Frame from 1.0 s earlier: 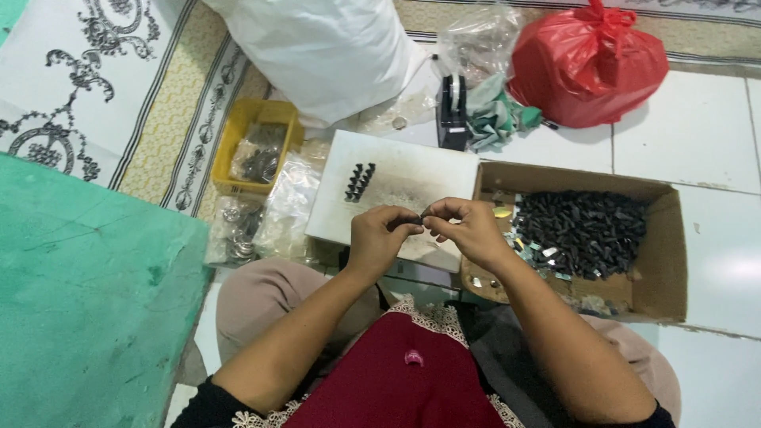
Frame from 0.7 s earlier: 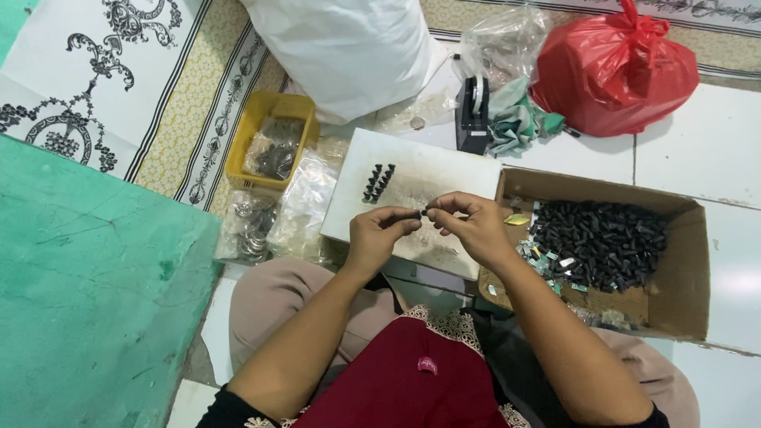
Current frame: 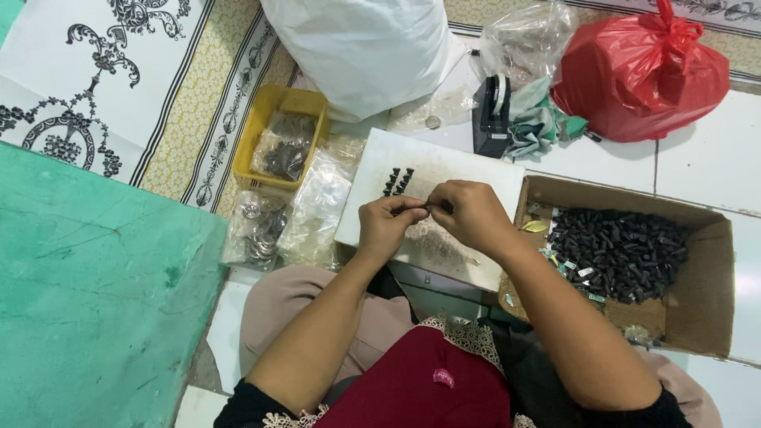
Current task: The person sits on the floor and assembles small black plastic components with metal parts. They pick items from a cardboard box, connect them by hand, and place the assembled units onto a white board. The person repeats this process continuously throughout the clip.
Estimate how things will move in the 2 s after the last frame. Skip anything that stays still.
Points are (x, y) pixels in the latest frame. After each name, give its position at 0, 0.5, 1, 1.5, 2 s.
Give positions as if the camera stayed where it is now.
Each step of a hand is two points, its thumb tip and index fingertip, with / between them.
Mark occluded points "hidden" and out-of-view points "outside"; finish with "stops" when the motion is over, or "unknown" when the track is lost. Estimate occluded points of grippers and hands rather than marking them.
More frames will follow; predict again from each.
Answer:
small black plastic component: (427, 207) (419, 180) (407, 199) (407, 202) hidden
left hand: (425, 211)/(424, 203) (414, 188)/(416, 176) (382, 170)/(383, 151) (386, 169)/(386, 151) (451, 204)/(458, 188)
right hand: (434, 207)/(431, 204) (421, 184)/(424, 175) (411, 201)/(414, 195) (411, 208)/(414, 195) (587, 236)/(591, 226)

